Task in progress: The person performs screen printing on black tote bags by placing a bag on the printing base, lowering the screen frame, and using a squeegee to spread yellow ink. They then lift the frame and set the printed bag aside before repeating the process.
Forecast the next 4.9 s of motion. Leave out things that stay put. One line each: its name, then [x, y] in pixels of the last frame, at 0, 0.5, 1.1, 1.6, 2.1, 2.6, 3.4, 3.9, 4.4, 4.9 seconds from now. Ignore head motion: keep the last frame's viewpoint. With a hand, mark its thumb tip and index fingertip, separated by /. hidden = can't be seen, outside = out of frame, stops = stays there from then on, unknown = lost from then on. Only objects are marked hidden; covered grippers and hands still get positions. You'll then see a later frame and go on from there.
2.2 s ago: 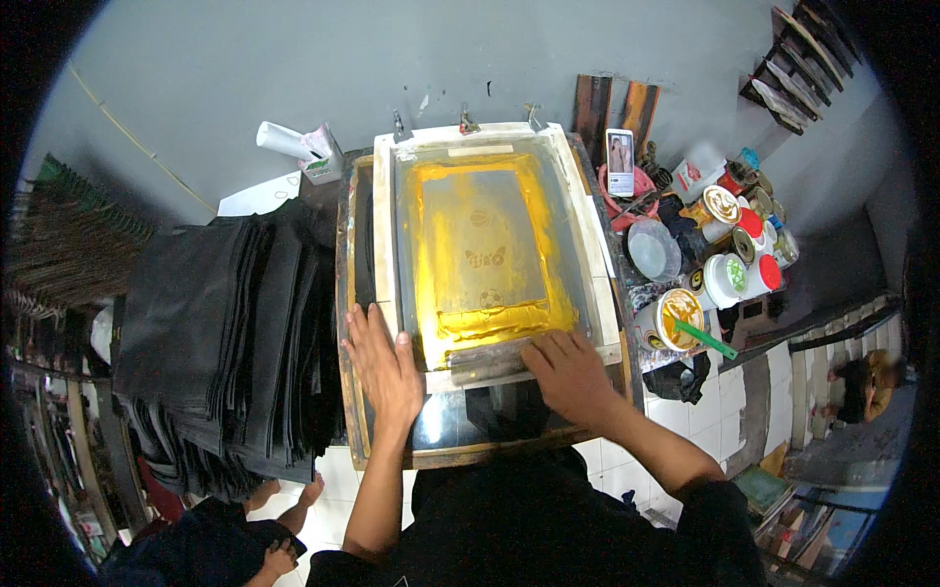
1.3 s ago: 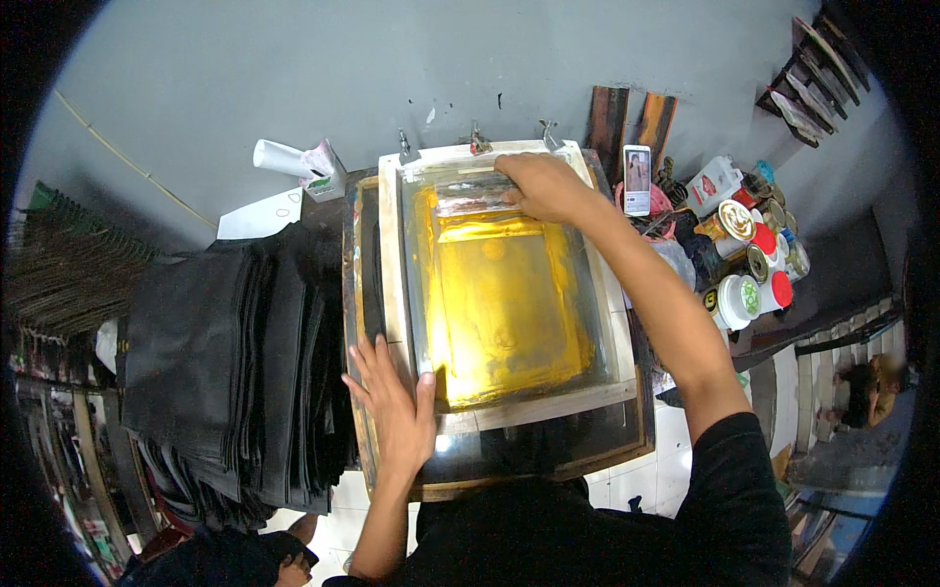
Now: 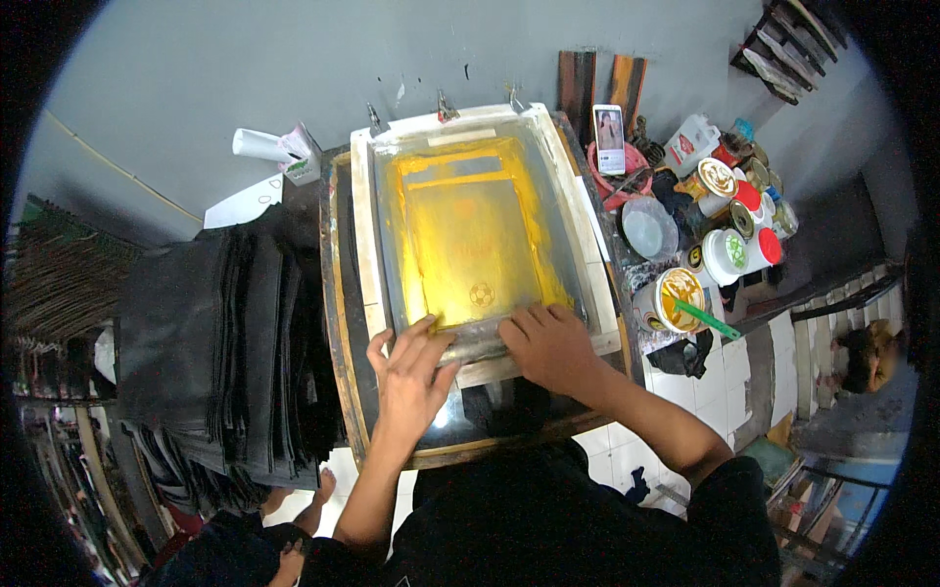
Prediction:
squeegee: [485, 340] [503, 295] outside outside outside outside outside outside outside outside
white wooden screen printing frame: [473, 238] [490, 212] [461, 50] [433, 25] [404, 31] [436, 19] [423, 30] [437, 26] [447, 24] [450, 16]
black tote bag: hidden hidden [485, 250] [356, 258] [153, 375] [117, 414] [117, 414] hidden hidden hidden
black tote bag: [173, 335] [173, 335] [173, 335] [173, 335] [173, 335] [173, 335] [449, 333] [492, 290] [479, 249] [479, 247]
left hand: [463, 371]/[447, 337] [421, 372]/[259, 328] [387, 322]/[356, 324] [180, 330]/[176, 319] [102, 415]/[91, 405] [254, 360]/[231, 337] [515, 374]/[490, 330] [543, 212]/[498, 181] [550, 190]/[490, 147] [546, 188]/[485, 143]
right hand: [514, 345]/[513, 330] [561, 298]/[561, 275] outside outside outside outside outside outside outside outside

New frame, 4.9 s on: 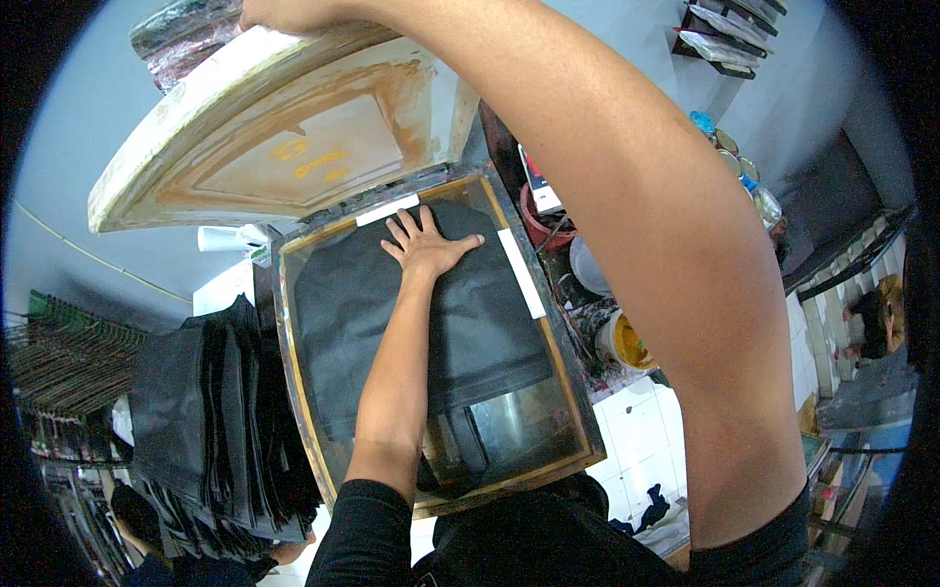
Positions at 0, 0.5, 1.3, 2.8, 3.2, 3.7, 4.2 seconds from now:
squeegee: [194, 38] [222, 15] [409, 394] [378, 256] [382, 340] [418, 411] [255, 224]
white wooden screen printing frame: [294, 132] [324, 122] [407, 319] [400, 321] [400, 321] [400, 321] [352, 269]
black tote bag: [419, 316] [433, 307] hidden hidden hidden hidden [346, 403]
left hand: [481, 243]/[418, 207] [496, 236]/[430, 199] [380, 455]/[387, 460] [342, 322]/[335, 303] [368, 352]/[357, 336] [398, 460]/[338, 417] [317, 377]/[267, 356]
right hand: outside outside [433, 396]/[423, 383] [384, 261]/[395, 237] [402, 340]/[411, 319] [447, 421]/[439, 411] [324, 221]/[299, 175]

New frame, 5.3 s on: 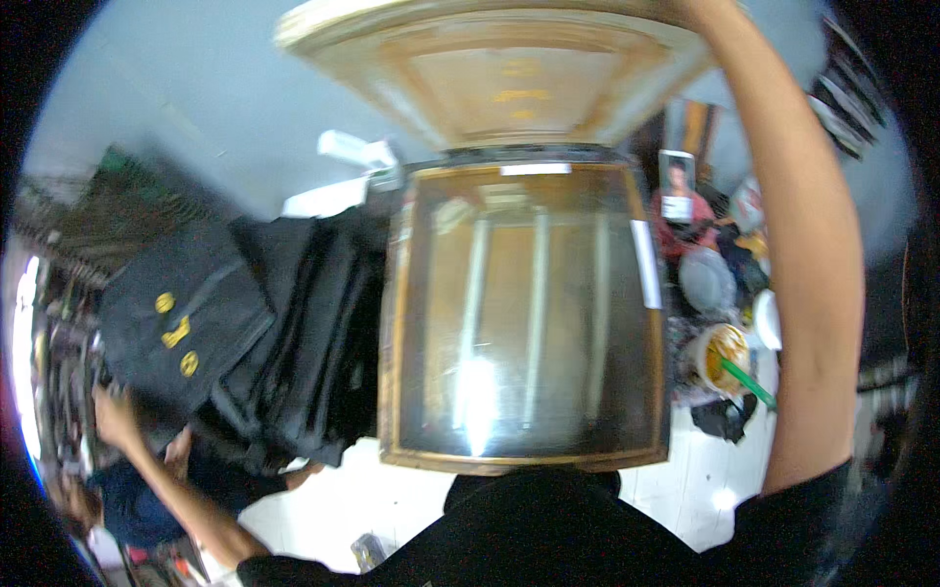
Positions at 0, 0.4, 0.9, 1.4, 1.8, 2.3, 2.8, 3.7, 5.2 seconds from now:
squeegee: hidden hidden hidden outside outside outside [517, 98] [522, 274] [530, 360]
white wooden screen printing frame: [517, 70] [521, 71] [508, 72] [516, 76] [519, 77] [518, 72] [547, 208] [537, 269] [539, 269]
black tote bag: [184, 323] [156, 396] [156, 396] hidden hidden hidden hidden hidden hidden
black tote bag: [255, 296] [259, 297] [437, 320] [511, 309] [536, 284] [534, 280] [574, 311] hidden hidden
left hand: [119, 385]/[100, 379] [275, 341]/[269, 340] [534, 385]/[524, 353] [588, 246]/[557, 205] [607, 227]/[569, 184] [609, 224]/[570, 180] [451, 257]/[481, 234] [492, 410]/[492, 424] [505, 393]/[493, 352]
right hand: outside outside outside outside outside outside [587, 126]/[590, 102] [549, 278]/[547, 265] [555, 372]/[558, 358]

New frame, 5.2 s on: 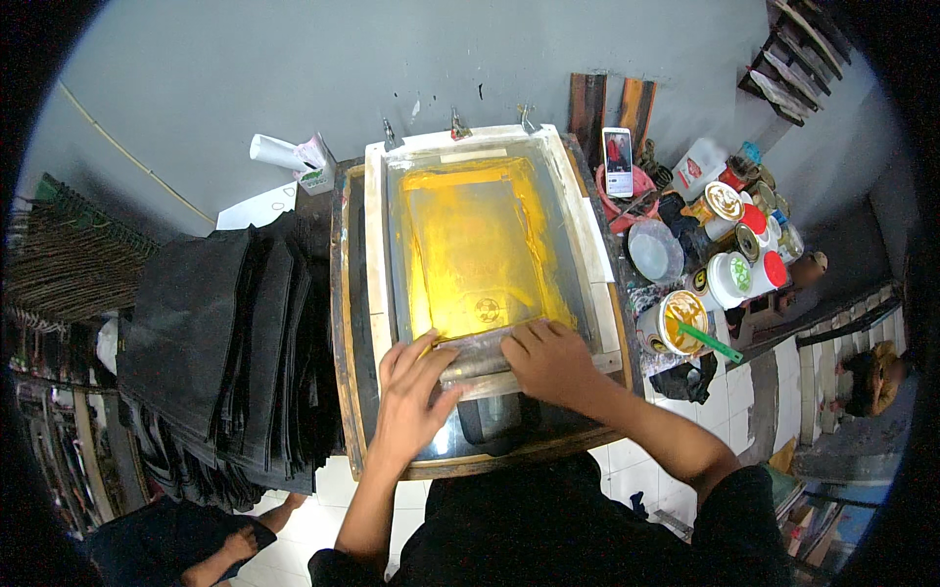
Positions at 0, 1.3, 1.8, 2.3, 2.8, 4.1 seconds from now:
squeegee: [485, 352] hidden hidden hidden hidden outside
white wooden screen printing frame: [482, 257] [441, 58] [437, 50] [448, 50] [439, 49] [431, 56]
black tote bag: hidden [464, 267] [180, 325] [136, 396] [136, 396] hidden
black tote bag: [179, 323] [179, 323] [179, 323] [179, 323] [199, 315] [488, 271]
left hand: [464, 390]/[445, 349] [323, 280]/[320, 267] [101, 442]/[91, 429] [232, 360]/[212, 331] [240, 398]/[228, 388] [559, 212]/[503, 167]
right hand: [513, 361]/[514, 346] outside outside outside outside outside

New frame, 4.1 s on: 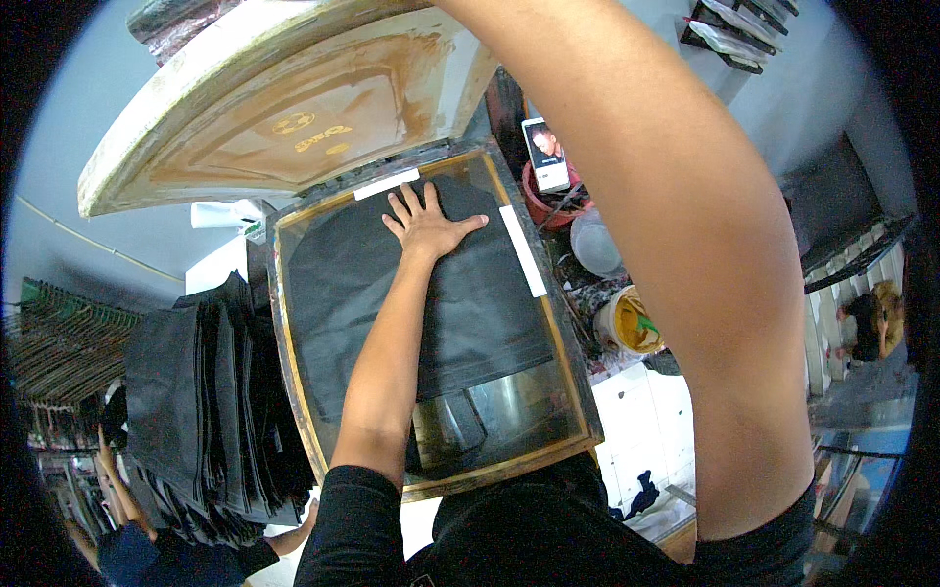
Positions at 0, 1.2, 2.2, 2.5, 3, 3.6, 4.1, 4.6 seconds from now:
squeegee: [184, 21] [400, 363] [367, 210] [367, 220] [375, 280] [419, 389] [239, 180] hidden
white wooden screen printing frame: [301, 110] [413, 288] [418, 290] [410, 290] [410, 290] [410, 290] [351, 232] [320, 107]
black tote bag: [419, 301] hidden hidden hidden hidden hidden [348, 383] [354, 346]
left hand: [487, 223]/[426, 185] [396, 434]/[402, 445] [387, 445]/[404, 440] [358, 403]/[369, 397] [359, 298]/[348, 281] [393, 437]/[347, 394] [323, 370]/[268, 351] [283, 366]/[267, 364]
right hand: outside [432, 367]/[422, 348] [380, 210]/[379, 187] [374, 229]/[381, 205] [396, 289]/[401, 265] [449, 397]/[442, 388] [315, 172]/[316, 140] outside

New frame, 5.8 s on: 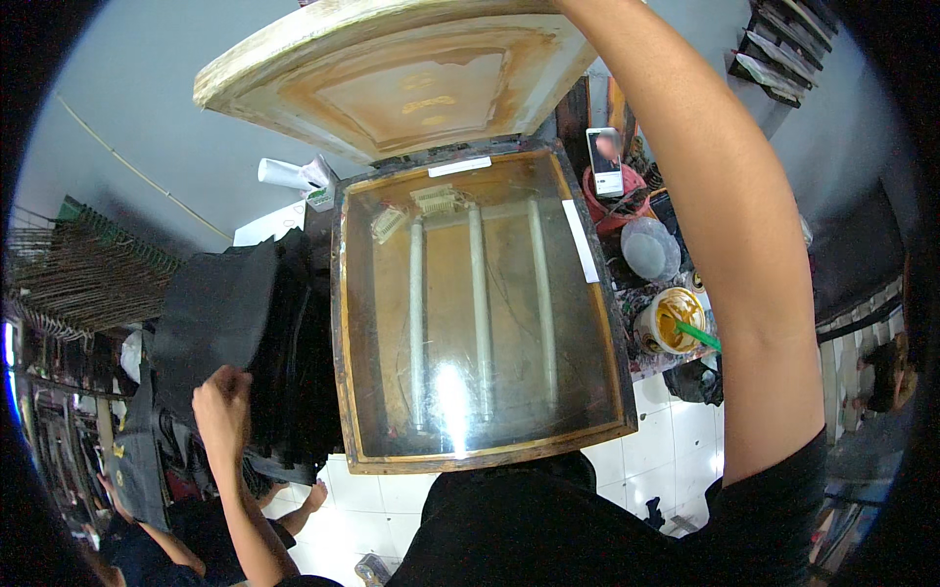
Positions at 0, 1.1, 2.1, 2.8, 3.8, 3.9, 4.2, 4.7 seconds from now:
squeegee: hidden outside [389, 126] [453, 357] [437, 192] [430, 192] [441, 234] [473, 355]
white wooden screen printing frame: [411, 79] [402, 76] [441, 217] [465, 267] stops
black tote bag: [213, 330] [473, 275] [484, 312] hidden hidden hidden hidden hidden
left hand: [246, 379]/[243, 378] [547, 217]/[494, 177] [351, 278]/[382, 259] [442, 400]/[443, 419] [396, 223]/[392, 210] [396, 210]/[390, 194] [416, 253]/[409, 233] [438, 396]/[418, 352]
right hand: outside outside [457, 141]/[463, 109] [486, 353]/[480, 341] [449, 195]/[454, 173] [449, 198]/[454, 176] [465, 243]/[470, 222] [497, 363]/[494, 352]

